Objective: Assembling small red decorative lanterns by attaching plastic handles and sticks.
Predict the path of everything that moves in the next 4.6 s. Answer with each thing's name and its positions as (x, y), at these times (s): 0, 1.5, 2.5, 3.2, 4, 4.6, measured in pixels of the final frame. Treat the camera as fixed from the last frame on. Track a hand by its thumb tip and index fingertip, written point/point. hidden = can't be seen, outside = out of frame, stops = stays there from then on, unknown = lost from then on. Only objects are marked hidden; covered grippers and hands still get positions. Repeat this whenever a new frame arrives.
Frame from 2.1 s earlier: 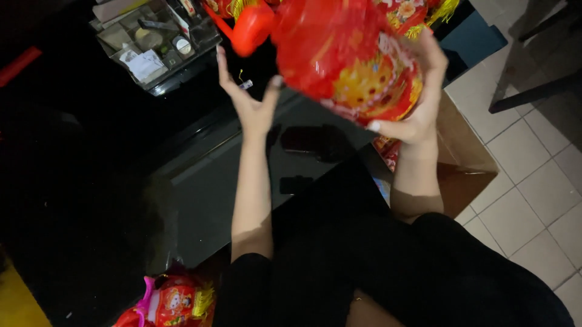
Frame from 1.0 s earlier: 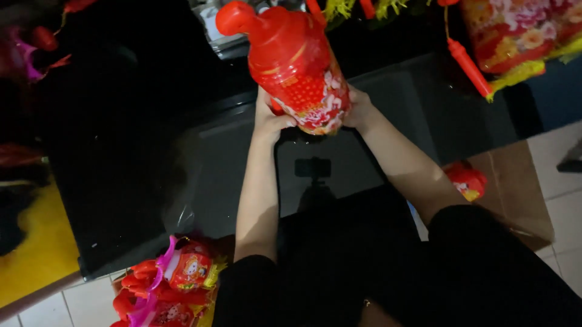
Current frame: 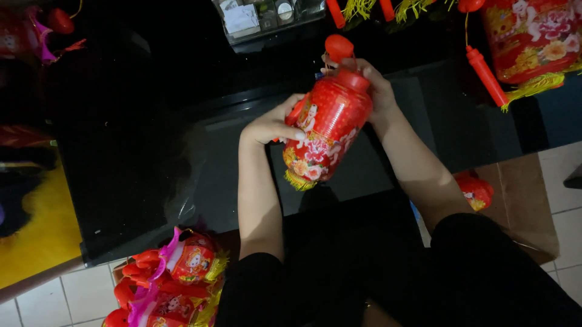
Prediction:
red lantern with yellow tassel: (327, 127) (318, 138) (322, 129) (308, 119) (319, 97) (317, 77)
red plastic handle stick: (295, 113) (283, 78) (269, 127) (243, 115) (264, 87) (269, 76)
left hand: (302, 137)/(317, 100) (301, 95)/(291, 100) (320, 147)/(299, 122) (284, 128)/(279, 106) (287, 101)/(297, 86) (298, 98)/(285, 93)
right hand: (364, 71)/(344, 67) (314, 133)/(320, 128) (337, 106)/(340, 76) (320, 174)/(307, 154) (358, 120)/(329, 103) (352, 73)/(327, 59)

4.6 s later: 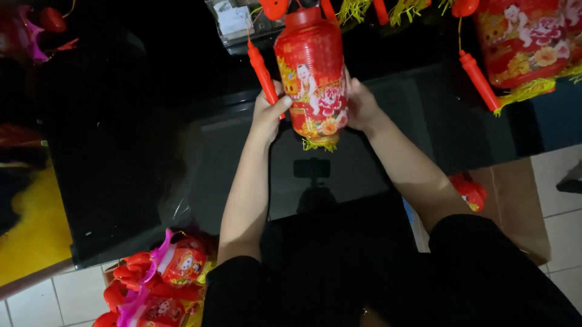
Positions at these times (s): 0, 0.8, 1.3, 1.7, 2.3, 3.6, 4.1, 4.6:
red lantern with yellow tassel: (312, 80) (304, 85) (308, 82) (301, 83) (306, 86) (311, 113) (309, 112) (288, 91)
red plastic handle stick: (265, 78) (256, 82) (250, 80) (252, 81) (257, 85) (237, 110) (227, 110) (217, 76)
left hand: (293, 100)/(281, 95) (277, 99)/(278, 85) (278, 94)/(266, 97) (275, 98)/(268, 95) (278, 102)/(271, 102) (261, 122)/(266, 111) (265, 104)/(261, 110) (218, 85)/(241, 93)
right hand: (347, 77)/(322, 63) (343, 83)/(320, 64) (345, 87)/(310, 79) (345, 87)/(314, 66) (338, 100)/(311, 75) (308, 130)/(321, 95) (302, 131)/(330, 124) (315, 99)/(327, 62)

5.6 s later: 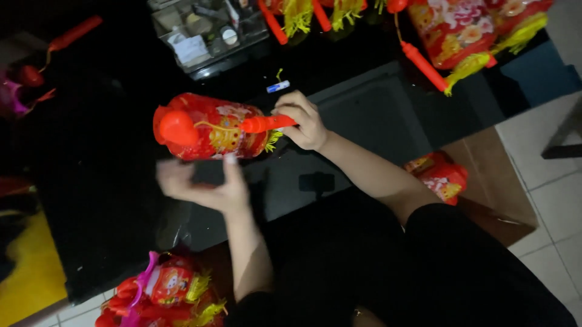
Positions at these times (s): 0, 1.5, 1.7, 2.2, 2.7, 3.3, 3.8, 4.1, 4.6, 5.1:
red lantern with yellow tassel: (214, 127) (158, 122) stops
red plastic handle stick: (270, 123) (259, 103) (271, 91) (279, 94) (270, 86) (274, 86) (271, 89) (269, 94) (269, 94) (267, 99)
left hand: (236, 148)/(185, 160) (250, 95)/(253, 78) (257, 100)/(257, 86) (258, 98)/(254, 87) (249, 94)/(247, 94) (253, 97)/(249, 98) (249, 94)/(246, 98) (250, 93)/(247, 97) (246, 96)/(240, 101) (240, 99)/(239, 101)
right hand: (276, 127)/(275, 111) (275, 108)/(272, 107) (285, 96)/(282, 88) (297, 81)/(304, 96) (288, 87)/(283, 75) (291, 82)/(289, 75) (286, 90)/(283, 73) (287, 81)/(288, 92) (281, 89)/(287, 99) (283, 95)/(275, 88)

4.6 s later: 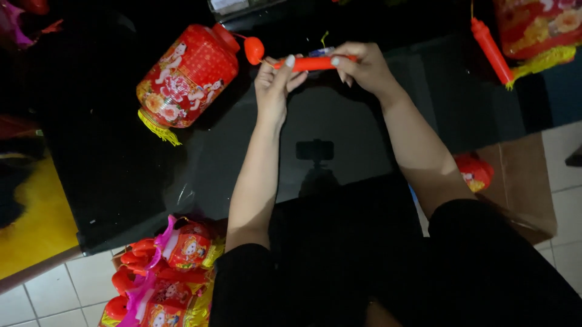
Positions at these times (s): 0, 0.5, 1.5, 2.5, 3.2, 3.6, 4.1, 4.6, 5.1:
red plastic handle stick: (316, 64) (314, 69) (293, 83) (306, 96) (307, 100) (305, 102) (307, 103) (311, 105) (318, 103)
small blue and white battery: (320, 53) (320, 53) (323, 51) (336, 55) (332, 62) (329, 67) (336, 70) (335, 86) (337, 89)
left hand: (290, 62)/(282, 67) (285, 65)/(282, 68) (289, 67)/(281, 78) (321, 90)/(294, 85) (322, 92)/(295, 88) (321, 91)/(298, 89) (326, 96)/(298, 89) (327, 109)/(299, 91) (330, 113)/(303, 98)
right hand: (331, 59)/(335, 71) (334, 67)/(325, 57) (321, 56)/(325, 38) (342, 49)/(338, 47) (338, 56)/(330, 45) (335, 60)/(324, 49) (338, 66)/(327, 58) (336, 79)/(335, 80) (332, 79)/(334, 82)

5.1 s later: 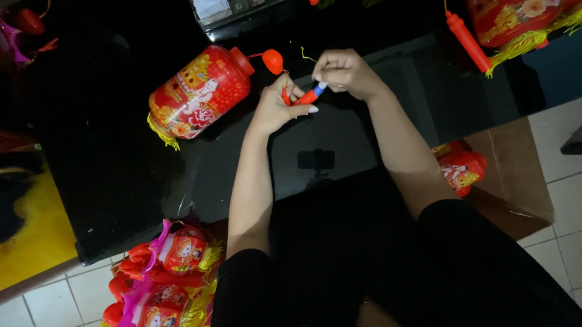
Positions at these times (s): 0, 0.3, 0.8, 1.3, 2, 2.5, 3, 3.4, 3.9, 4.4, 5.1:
red plastic handle stick: (303, 101) (294, 82) (297, 81) (279, 82) (288, 78) (284, 79) (283, 78) (285, 79) (288, 76) (291, 74) (288, 78)
small blue and white battery: (321, 87) (312, 66) hidden hidden hidden hidden hidden hidden hidden hidden hidden
left hand: (315, 110)/(288, 97) (308, 87)/(276, 89) (306, 84)/(280, 90) (277, 70)/(261, 84) (237, 65)/(244, 55) (252, 64)/(253, 66) (258, 66)/(261, 53) (270, 69)/(262, 57) (270, 71)/(266, 49) (277, 70)/(270, 52) (278, 72)/(272, 57)
right hand: (315, 77)/(317, 79) (310, 65)/(310, 64) (303, 77)/(296, 49) (284, 97)/(284, 58) (290, 88)/(288, 71) (289, 89)/(287, 73) (298, 81)/(291, 87) (288, 94)/(293, 75) (299, 75)/(293, 80) (295, 85)/(300, 79) (292, 83)/(297, 86)

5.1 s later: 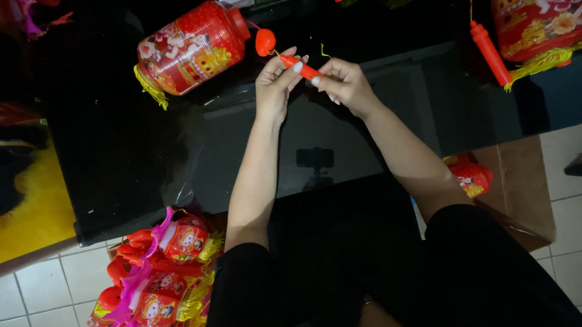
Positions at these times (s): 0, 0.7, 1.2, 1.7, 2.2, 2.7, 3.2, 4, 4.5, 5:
red lantern with yellow tassel: (191, 49) (191, 49) (191, 49) (191, 49) (207, 74) (267, 135) (293, 137) (296, 136) (319, 174) (338, 202)
red plastic handle stick: (309, 74) (313, 77) (312, 79) (323, 88) (322, 87) (342, 92) (344, 109) (342, 112) (372, 136) (373, 157)
left hand: (300, 67)/(295, 50) (303, 69)/(301, 62) (305, 74)/(300, 62) (315, 86)/(311, 66) (224, 108)/(195, 37) (254, 128)/(246, 96) (261, 127)/(271, 110) (298, 159)/(286, 115) (312, 179)/(305, 160) (315, 206)/(302, 165)
right hand: (313, 79)/(318, 83) (319, 70)/(308, 89) (315, 78)/(308, 89) (327, 75)/(324, 104) (323, 76)/(321, 96) (349, 82)/(331, 95) (350, 101)/(332, 111) (348, 99)/(325, 109) (378, 165)/(361, 144) (370, 181)/(355, 150)

